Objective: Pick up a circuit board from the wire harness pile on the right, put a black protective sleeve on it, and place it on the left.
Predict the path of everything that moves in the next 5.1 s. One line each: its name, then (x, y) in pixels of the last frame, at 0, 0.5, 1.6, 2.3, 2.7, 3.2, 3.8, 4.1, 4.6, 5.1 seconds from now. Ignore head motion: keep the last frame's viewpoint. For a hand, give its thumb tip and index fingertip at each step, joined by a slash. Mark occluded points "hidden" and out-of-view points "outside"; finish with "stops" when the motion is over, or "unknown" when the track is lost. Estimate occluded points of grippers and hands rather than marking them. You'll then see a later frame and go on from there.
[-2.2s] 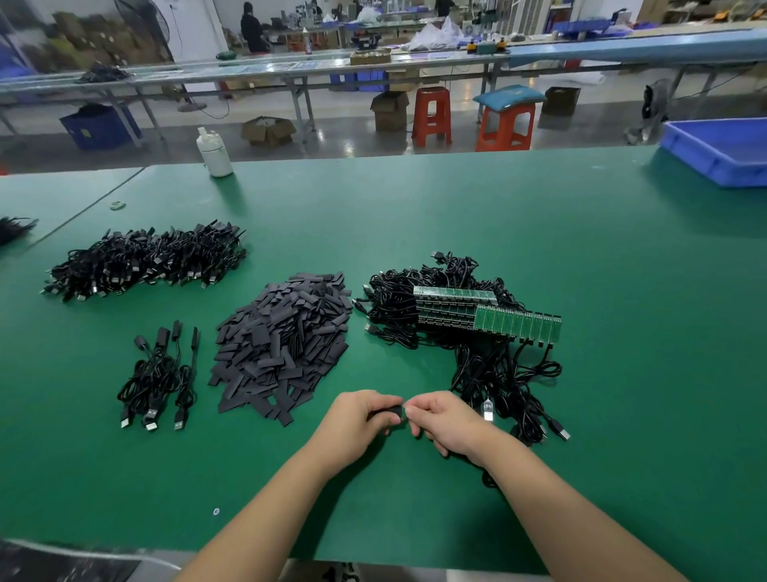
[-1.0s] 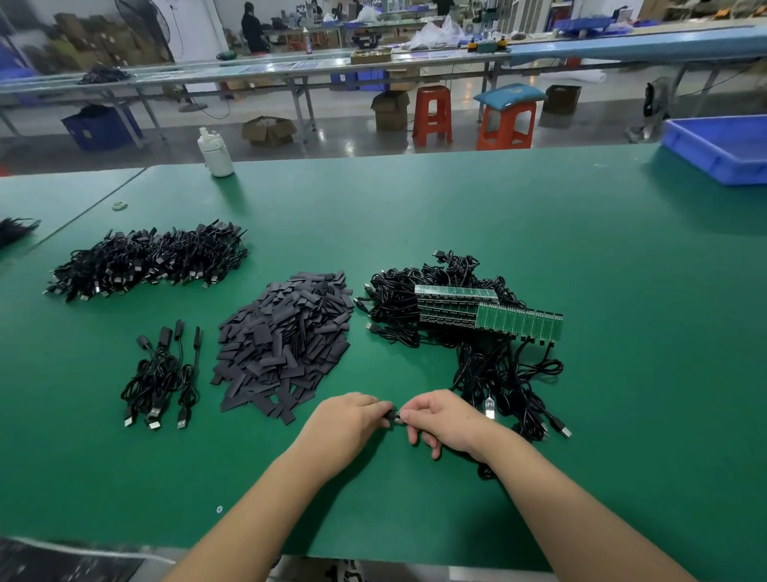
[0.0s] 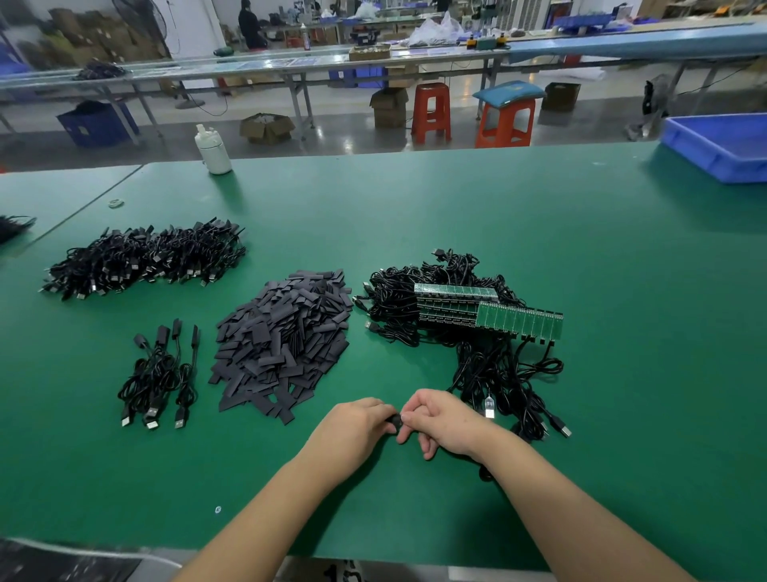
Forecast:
black USB cable with circuit board: (401, 421) (402, 418) (367, 446) (178, 409) (163, 388) (163, 388) (163, 388) (163, 388) hidden hidden
black USB cable with circuit board: hidden hidden hidden hidden hidden hidden hidden hidden (457, 378) (442, 353)
black protective sleeve: (394, 420) (396, 416) (395, 321) hidden hidden hidden hidden hidden hidden hidden
green circuit board strip with cables: (520, 322) (520, 322) (520, 322) (507, 313) (503, 319) (502, 329) (500, 331) (498, 333) (505, 329) (519, 329)
left hand: (394, 418)/(399, 408) (395, 416)/(399, 409) (382, 399)/(399, 408) (199, 368)/(165, 347) (198, 400)/(200, 379) (258, 374)/(252, 355) (256, 361)/(229, 350) (310, 346)/(295, 319) (477, 329)/(470, 331) (427, 286)/(424, 286)
right hand: (402, 414)/(403, 418) (401, 410)/(403, 417) (391, 335)/(388, 337) (479, 302)/(483, 281) (477, 320)/(480, 299) (490, 316)/(487, 318) (492, 316)/(487, 317) (486, 313)/(482, 321) (483, 320)/(477, 325) (497, 311)/(491, 315)

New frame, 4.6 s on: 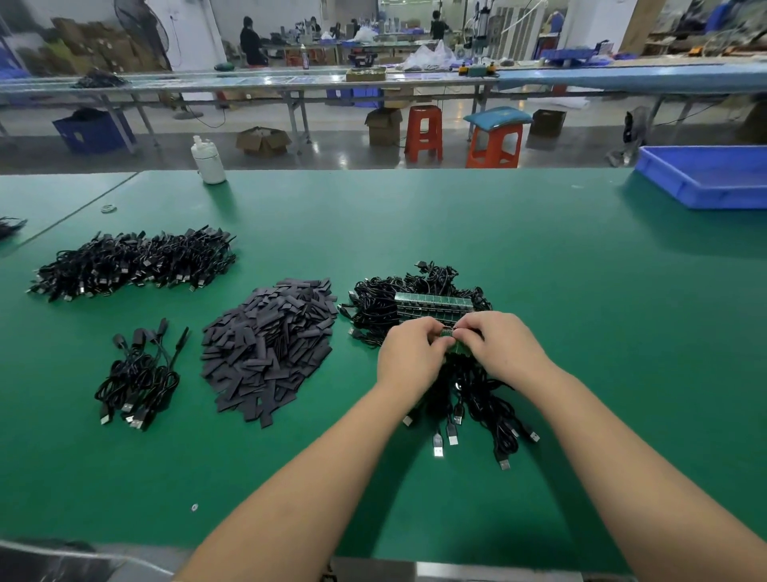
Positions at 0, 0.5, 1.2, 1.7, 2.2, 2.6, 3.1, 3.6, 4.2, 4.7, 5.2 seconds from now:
black USB cable with circuit board: (431, 382) (417, 356) (413, 375) (422, 448) (422, 458) (427, 457) (419, 452) (435, 437) (430, 439) (432, 447) (427, 449)
black protective sleeve: hidden hidden hidden hidden (275, 361) (344, 405) (341, 397) (354, 385) (354, 383) (357, 396) (355, 395)
green circuit board strip with cables: (477, 336) (490, 337) stops
left hand: (451, 335)/(444, 337) (404, 292)/(401, 293) (381, 305)/(384, 314) (269, 383)/(276, 369) (282, 365)/(284, 364) (349, 409)/(355, 394) (345, 399)/(354, 391) (355, 393)/(363, 376) (355, 390)/(360, 371) (359, 407)/(368, 385) (354, 405)/(365, 387)
right hand: (457, 327)/(451, 332) (470, 319)/(465, 323) (383, 314)/(372, 339) (363, 395)/(355, 410) (377, 399)/(363, 409) (377, 409)/(368, 411) (382, 391)/(374, 404) (386, 387)/(382, 387) (383, 387)/(378, 385) (386, 398)/(379, 396) (382, 397)/(377, 396)

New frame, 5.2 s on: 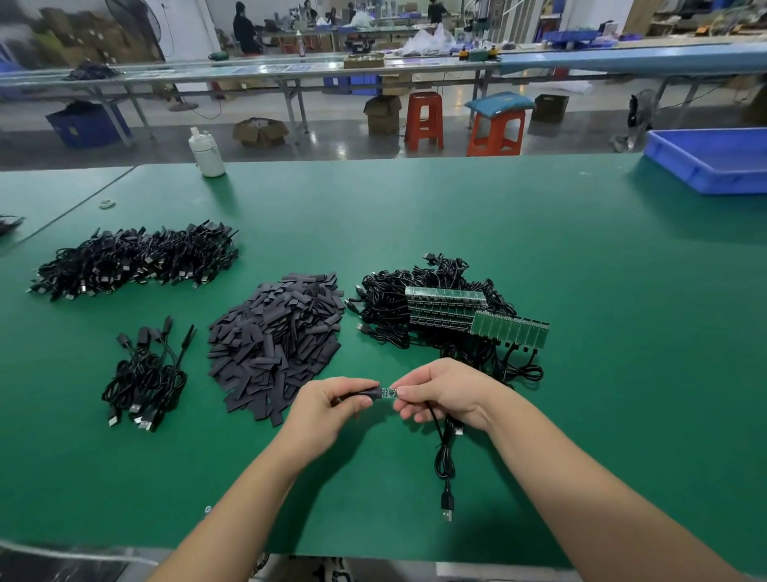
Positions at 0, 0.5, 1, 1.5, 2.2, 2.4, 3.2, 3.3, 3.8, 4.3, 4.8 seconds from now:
black USB cable with circuit board: (443, 448) (445, 450) (442, 453) (434, 441) (430, 436) (428, 429) (433, 426) (431, 427) (421, 429) (423, 429) (405, 393)
black protective sleeve: (368, 394) (373, 394) (380, 403) (381, 392) (382, 389) (385, 390) (391, 394) (392, 392) (391, 389) (393, 389) (395, 322)
left hand: (368, 403)/(378, 385) (373, 403)/(380, 385) (383, 411)/(396, 392) (384, 399)/(393, 384) (379, 396)/(388, 380) (384, 397)/(392, 382) (396, 400)/(399, 384) (397, 399)/(401, 382) (393, 391)/(382, 384) (391, 393)/(389, 367) (403, 395)/(408, 388)
right hand: (396, 395)/(390, 394) (401, 399)/(393, 396) (393, 402)/(389, 395) (398, 391)/(391, 400) (400, 387)/(392, 399) (399, 386)/(391, 394) (403, 393)/(395, 403) (402, 390)/(397, 405) (401, 388)/(395, 397) (399, 388)/(396, 402) (397, 339)/(392, 342)

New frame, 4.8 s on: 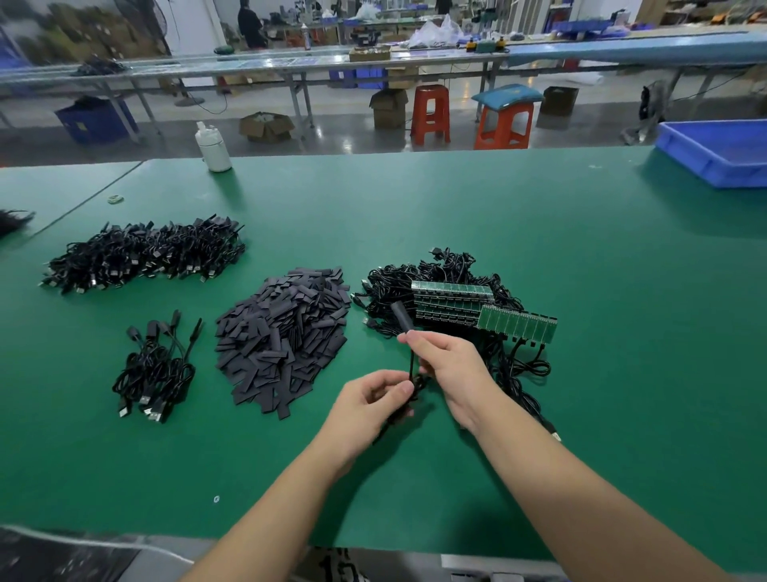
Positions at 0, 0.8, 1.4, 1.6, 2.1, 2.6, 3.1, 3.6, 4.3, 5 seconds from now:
black USB cable with circuit board: (411, 386) (193, 362) (171, 364) (174, 362) (184, 374) stops
black USB cable with circuit board: hidden hidden hidden hidden (457, 364) (460, 370) (382, 329) (414, 373) (441, 434) (445, 439)
black protective sleeve: (401, 316) (208, 327) (194, 328) (195, 328) (210, 325) stops
green circuit board strip with cables: (516, 325) (504, 321) (494, 327) (489, 333) (486, 329) (486, 324) (516, 321) stops
left hand: (409, 389)/(413, 382) (197, 375)/(178, 347) (173, 380)/(183, 364) (189, 363)/(191, 356) (461, 331)/(460, 324) (455, 318)/(445, 332) (389, 298)/(387, 302) (392, 332)/(389, 340) (265, 357)/(276, 343) (351, 375)/(353, 357)
right hand: (403, 333)/(398, 336) (489, 317)/(494, 302) (484, 315)/(482, 312) (479, 316)/(474, 318) (466, 323)/(459, 327) (465, 316)/(455, 327) (501, 311)/(497, 302) (390, 341)/(391, 373) (392, 386)/(383, 394) (393, 391)/(386, 399)

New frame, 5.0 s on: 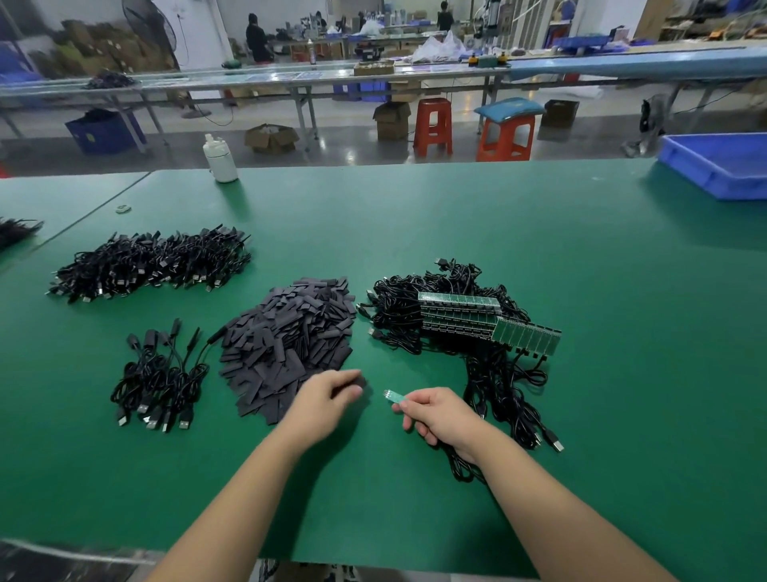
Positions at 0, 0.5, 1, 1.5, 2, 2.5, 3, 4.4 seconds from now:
black USB cable with circuit board: (453, 454) (452, 454) (434, 446) (394, 410) (395, 411) (390, 412) (392, 410) (385, 409)
black protective sleeve: (351, 384) (367, 406) stops
left hand: (358, 387)/(360, 369) (365, 407)/(374, 401) (365, 412)/(373, 407) (365, 414)/(373, 404) (368, 418)/(376, 406) stops
right hand: (401, 404)/(393, 412) (396, 415)/(390, 419) (398, 414)/(389, 408) (403, 404)/(389, 401) (416, 434)/(407, 426) (407, 421)/(395, 413) (406, 424)/(398, 416) (378, 410)/(379, 413)

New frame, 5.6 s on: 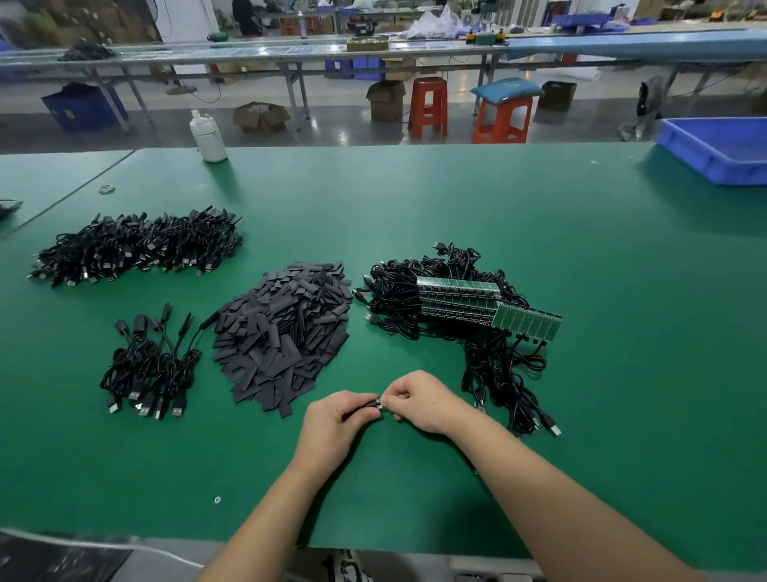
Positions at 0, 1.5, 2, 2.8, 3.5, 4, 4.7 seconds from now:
black USB cable with circuit board: (382, 404) (386, 399) (442, 443) (266, 368) (168, 352) (150, 357) (149, 372)
black protective sleeve: (369, 406) (373, 399) (378, 393) (252, 285) (183, 299) (169, 323) (168, 326)
left hand: (376, 413)/(378, 399) (374, 410)/(367, 393) (360, 419)/(369, 381) (263, 334)/(264, 327) (183, 337)/(181, 347) (183, 354)/(161, 341) (321, 317)/(323, 301)
right hand: (385, 398)/(380, 410) (385, 398)/(393, 415) (384, 397)/(380, 396) (389, 396)/(404, 362) (394, 404)/(403, 366) (394, 403)/(403, 366) (400, 390)/(396, 375)

